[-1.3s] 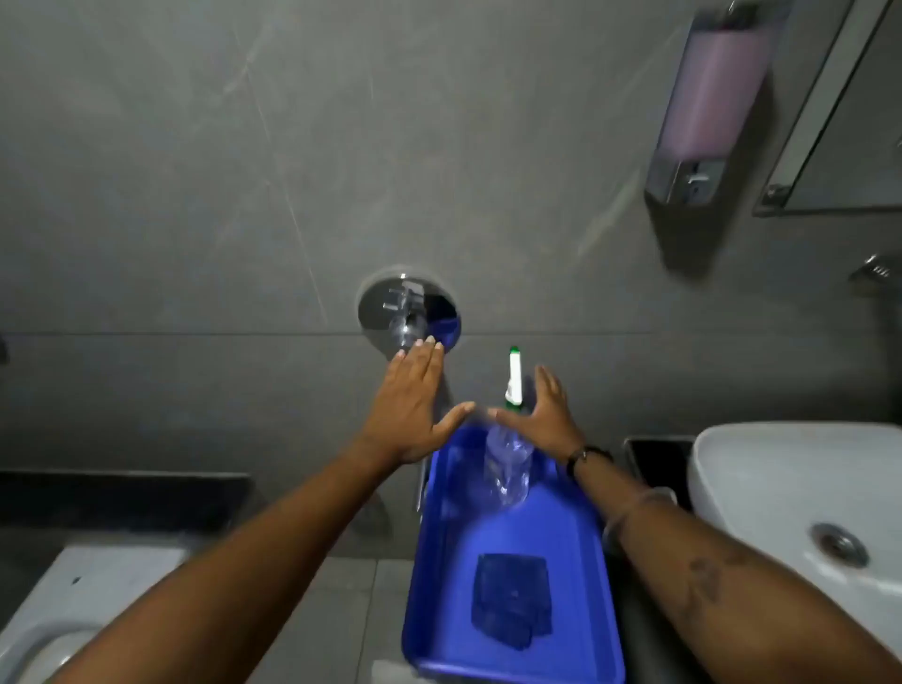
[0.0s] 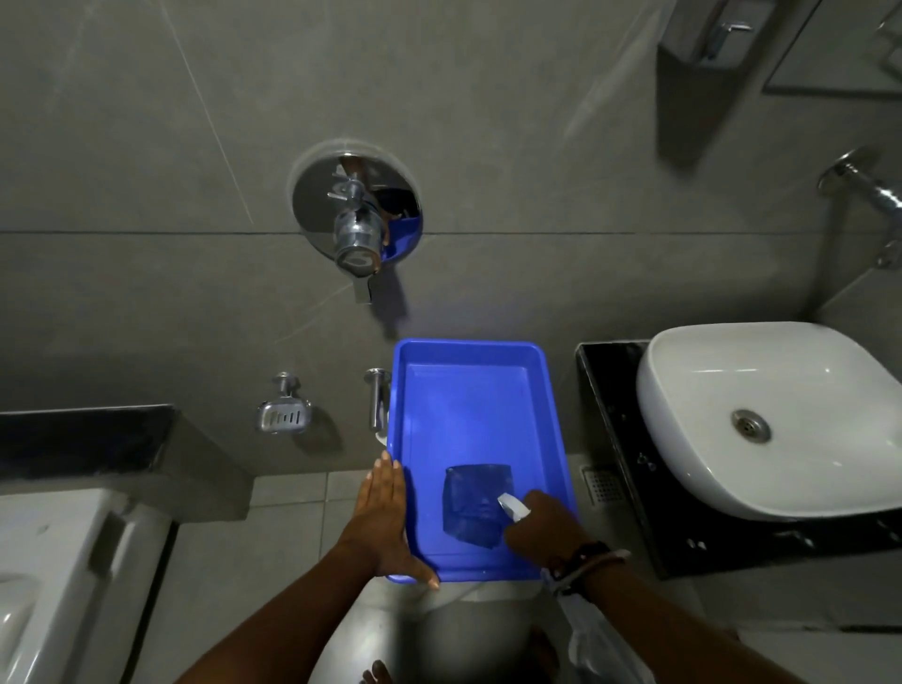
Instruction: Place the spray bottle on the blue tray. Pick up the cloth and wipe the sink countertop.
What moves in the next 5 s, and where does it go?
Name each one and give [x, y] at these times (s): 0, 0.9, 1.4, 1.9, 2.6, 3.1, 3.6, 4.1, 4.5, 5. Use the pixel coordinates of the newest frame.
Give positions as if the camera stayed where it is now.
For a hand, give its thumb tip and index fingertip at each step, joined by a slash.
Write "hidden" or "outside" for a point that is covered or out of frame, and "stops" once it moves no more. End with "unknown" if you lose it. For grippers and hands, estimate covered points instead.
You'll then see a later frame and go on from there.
clear spray bottle with white and green nozzle: [581, 609] [578, 609] [589, 562] [475, 357] [468, 361] stops
blue cloth: [476, 503] [476, 503] [476, 503] [476, 503] [479, 499] [515, 508] [663, 488] [702, 545] [707, 547] [639, 459]
left hand: [445, 580]/[393, 458] [442, 575]/[391, 455] [438, 574]/[393, 455] [436, 572]/[390, 456] [469, 480]/[453, 491] [511, 496]/[515, 498] [698, 552]/[680, 506] [789, 628]/[702, 527] [781, 648]/[723, 537] [683, 539]/[651, 450]
right hand: [511, 521]/[520, 519] [510, 525]/[521, 513] [543, 444]/[538, 442] [477, 302]/[468, 283] [488, 492]/[508, 495] [533, 503]/[542, 506] [821, 521]/[821, 525] [897, 496]/outside [877, 470]/[899, 523] [885, 471]/outside

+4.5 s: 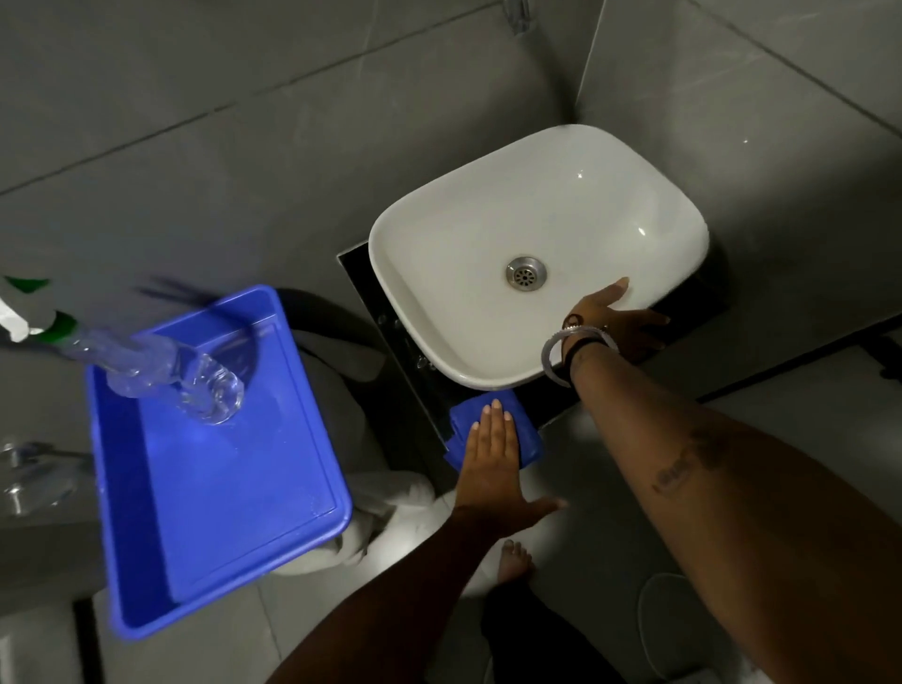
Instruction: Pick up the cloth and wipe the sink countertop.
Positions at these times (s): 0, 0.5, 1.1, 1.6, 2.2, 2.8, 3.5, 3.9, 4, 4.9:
blue cloth: [492, 430] [411, 366] [355, 251] [384, 329] [395, 349] [503, 439] [525, 425] [691, 307] [690, 307] [600, 375]
left hand: [565, 498]/[506, 411] [466, 433]/[428, 349] [394, 320]/[376, 242] [436, 398]/[402, 311] [447, 406]/[409, 323] [587, 515]/[512, 413] [531, 313]/[466, 262] stops
right hand: [618, 281]/[655, 324] [627, 277]/[667, 316] [632, 272]/[676, 314] [631, 262]/[674, 310] [634, 263]/[673, 312] [627, 270]/[672, 305] [486, 470]/[506, 417] [651, 333]/[677, 304] [646, 334]/[679, 299] [561, 411]/[591, 362]

